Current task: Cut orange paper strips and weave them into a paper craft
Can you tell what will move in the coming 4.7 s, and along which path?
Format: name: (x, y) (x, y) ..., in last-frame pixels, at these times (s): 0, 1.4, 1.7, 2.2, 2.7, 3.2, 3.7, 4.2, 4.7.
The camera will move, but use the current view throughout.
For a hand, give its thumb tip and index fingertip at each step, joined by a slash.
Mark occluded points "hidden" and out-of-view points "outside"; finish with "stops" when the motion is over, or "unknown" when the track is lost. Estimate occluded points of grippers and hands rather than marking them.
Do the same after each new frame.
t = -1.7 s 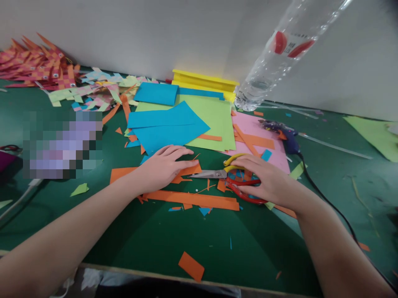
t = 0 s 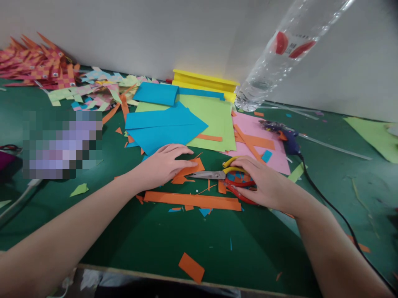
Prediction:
scissors with red and yellow handles: (225, 175) (224, 176) (224, 177) (222, 177) (222, 178) (217, 185) (224, 177) (226, 176) (226, 175)
left hand: (179, 163)/(195, 166) (179, 163)/(195, 166) (180, 163)/(195, 165) (180, 162)/(194, 166) (180, 162)/(195, 166) (181, 163)/(195, 166) (182, 162)/(194, 163) (184, 162)/(182, 158) (184, 169)/(179, 170)
right hand: (234, 187)/(227, 170) (233, 187)/(225, 173) (232, 187)/(226, 173) (231, 187)/(224, 170) (232, 187)/(225, 172) (227, 192)/(219, 177) (233, 185)/(227, 171) stops

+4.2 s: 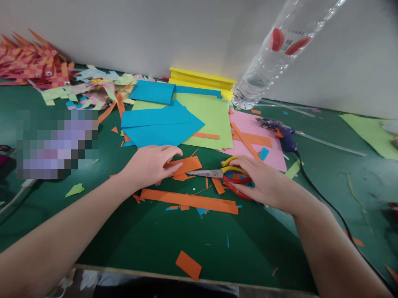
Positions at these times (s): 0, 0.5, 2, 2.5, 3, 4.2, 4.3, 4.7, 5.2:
left hand: (181, 161)/(178, 157) (181, 167)/(176, 169) (176, 159)/(188, 157) (177, 159)/(188, 156) (177, 159)/(187, 156) (177, 159)/(188, 156) (177, 159)/(188, 156) (178, 160)/(190, 158) (177, 160)/(191, 158)
right hand: (230, 182)/(225, 169) (230, 183)/(225, 168) (231, 183)/(228, 169) (234, 184)/(232, 169) (235, 184)/(234, 169) (235, 184)/(233, 168) (235, 184)/(233, 168) (234, 181)/(230, 167) (233, 182)/(229, 168)

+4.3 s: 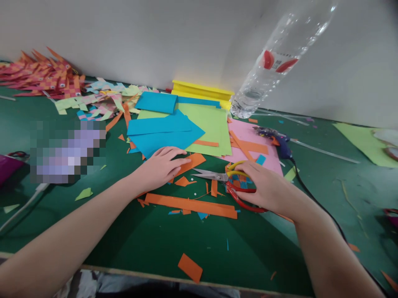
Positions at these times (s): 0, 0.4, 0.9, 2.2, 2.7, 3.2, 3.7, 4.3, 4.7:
scissors with red and yellow handles: (227, 177) (226, 177) (224, 178) (222, 177) (222, 176) (222, 177) (221, 176) (221, 177) (219, 179)
right hand: (233, 189)/(231, 174) (232, 187)/(228, 173) (232, 188)/(228, 174) (229, 189)/(224, 174) stops

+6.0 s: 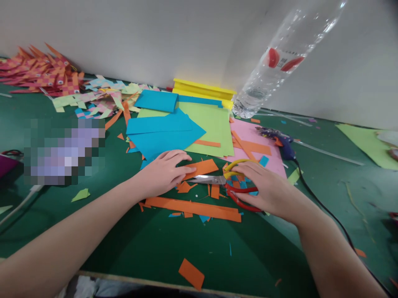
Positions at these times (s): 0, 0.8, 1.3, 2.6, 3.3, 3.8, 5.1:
left hand: (183, 172)/(194, 171) (179, 166)/(193, 167) (175, 166)/(193, 167) stops

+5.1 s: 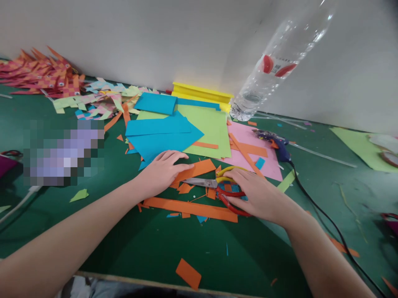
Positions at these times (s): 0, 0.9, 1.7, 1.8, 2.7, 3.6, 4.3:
left hand: (173, 167)/(192, 167) (172, 168)/(191, 167) (176, 165)/(185, 172) (177, 167)/(186, 174) (182, 171)/(191, 173) stops

